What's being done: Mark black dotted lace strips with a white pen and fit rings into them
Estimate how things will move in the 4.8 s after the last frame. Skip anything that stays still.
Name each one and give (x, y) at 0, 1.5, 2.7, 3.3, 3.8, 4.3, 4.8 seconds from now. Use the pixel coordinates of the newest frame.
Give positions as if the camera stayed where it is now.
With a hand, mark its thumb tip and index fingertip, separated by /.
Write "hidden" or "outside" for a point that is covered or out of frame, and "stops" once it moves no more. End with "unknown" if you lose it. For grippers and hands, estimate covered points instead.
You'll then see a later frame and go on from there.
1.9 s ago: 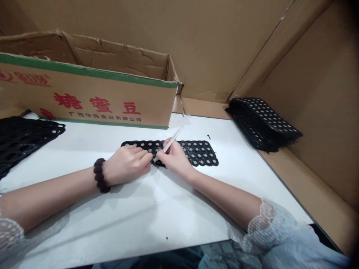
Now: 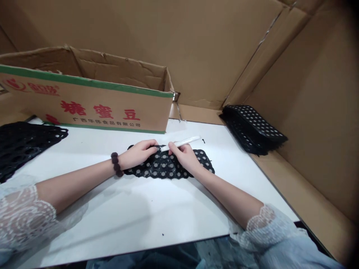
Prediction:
white pen: (180, 143) (174, 155) (178, 157) (186, 156) (180, 161) (177, 164) (172, 164)
left hand: (158, 147)/(158, 153) (158, 149)/(155, 153) (158, 154)/(153, 157) (160, 163)/(154, 156) (159, 167)/(150, 161) (156, 163)/(149, 163) (158, 162)/(151, 165)
right hand: (170, 143)/(171, 154) (163, 149)/(166, 154) (163, 153)/(167, 158) (171, 153)/(174, 161) (166, 158)/(171, 167) (162, 162)/(168, 168) (161, 159)/(165, 164)

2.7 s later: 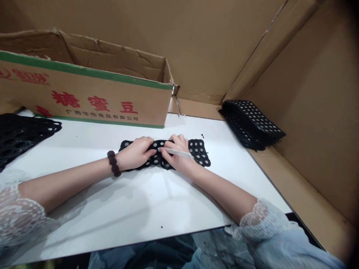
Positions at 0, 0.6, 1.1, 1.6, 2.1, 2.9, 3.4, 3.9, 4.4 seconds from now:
white pen: (176, 152) (185, 151) (179, 156) (175, 159) (170, 159) (188, 141) (176, 142) (173, 144) (171, 144)
left hand: (157, 149)/(152, 152) (158, 158)/(153, 151) (157, 162)/(148, 156) (154, 158)/(147, 157) (156, 157)/(149, 160) (151, 163)/(147, 160) (148, 160)/(144, 161) stops
right hand: (161, 148)/(166, 153) (170, 147)/(173, 156) (164, 153)/(170, 162) (160, 157)/(166, 163) (159, 154)/(163, 159) (174, 144)/(178, 150) (162, 145)/(167, 146) (162, 147)/(167, 151) (161, 146)/(165, 153)

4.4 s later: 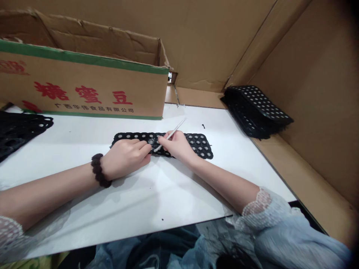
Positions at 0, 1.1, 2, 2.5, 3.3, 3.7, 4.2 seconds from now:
white pen: (170, 135) (181, 125) (182, 133) (184, 132) (185, 134) (183, 136) (180, 140)
left hand: (148, 153)/(142, 155) (152, 151)/(144, 150) (151, 136)/(154, 135) (156, 135)/(159, 137) (160, 133)/(158, 137) (160, 135)/(157, 139) (160, 135)/(155, 138)
right hand: (160, 139)/(164, 145) (170, 123)/(172, 130) (169, 130)/(169, 143) (173, 126)/(172, 140) (172, 130)/(172, 139) (169, 131)/(171, 142) (168, 130)/(169, 137)

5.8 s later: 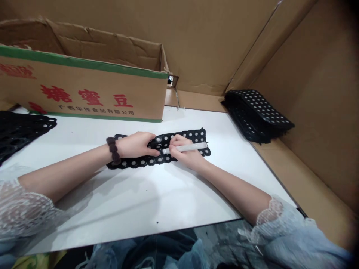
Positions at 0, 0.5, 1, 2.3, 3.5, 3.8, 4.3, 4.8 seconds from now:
white pen: (185, 148) (183, 151) (178, 157) (178, 159) (177, 155) (177, 152) (172, 136) (170, 139)
black dotted lace strip: (160, 149) (161, 151) (161, 151) (156, 153) (155, 152) (151, 147) stops
left hand: (161, 152)/(152, 148) (161, 150)/(154, 151) (160, 151)/(154, 154) (156, 161)/(149, 161) (154, 158)/(145, 160) (152, 155)/(144, 143) (149, 159)/(142, 159) (146, 157)/(140, 160)
right hand: (169, 147)/(175, 157) (168, 148)/(175, 156) (164, 149)/(171, 155) (162, 154)/(171, 161) (161, 153)/(169, 164) (164, 151)/(167, 151) (162, 133)/(165, 142) (162, 141)/(167, 143)

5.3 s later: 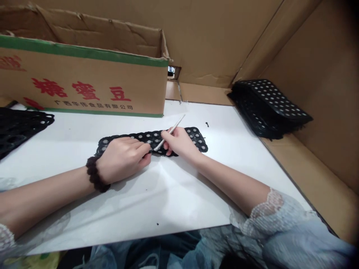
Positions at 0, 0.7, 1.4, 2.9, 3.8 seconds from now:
white pen: (169, 133) (170, 133) (170, 134) (166, 131) (154, 155)
left hand: (147, 153)/(141, 157) (147, 152)/(141, 157) (148, 153)/(140, 158) (145, 137)/(146, 133) (152, 137)/(160, 140)
right hand: (163, 135)/(166, 143) (164, 134)/(166, 143) (162, 135)/(165, 142) (181, 122)/(173, 128) (153, 174)/(157, 182)

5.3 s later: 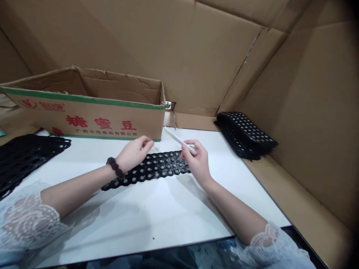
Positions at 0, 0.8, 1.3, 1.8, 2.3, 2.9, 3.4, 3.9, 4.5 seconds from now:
white pen: (180, 141) (174, 161) (168, 146) (165, 155) (169, 153) (162, 159) (172, 156) (178, 165) (169, 169)
black dotted lace strip: (153, 167) (151, 171) (151, 172) (148, 170) (147, 170) (145, 171) (147, 170) (149, 173) (152, 170)
left hand: (154, 143)/(155, 143) (147, 163)/(152, 160) (152, 162)/(154, 161) (148, 158)/(148, 161) (149, 157)/(146, 162) (148, 159)/(148, 163) (151, 155)/(148, 160) (154, 166)/(150, 167) (153, 163)/(152, 166)
right hand: (184, 146)/(183, 146) (179, 146)/(173, 151) (176, 135)/(171, 143) (156, 156)/(157, 156) (160, 153)/(162, 154) (155, 159)/(157, 160) (161, 154)/(163, 160) (166, 165)/(168, 169) (160, 165)/(162, 169)

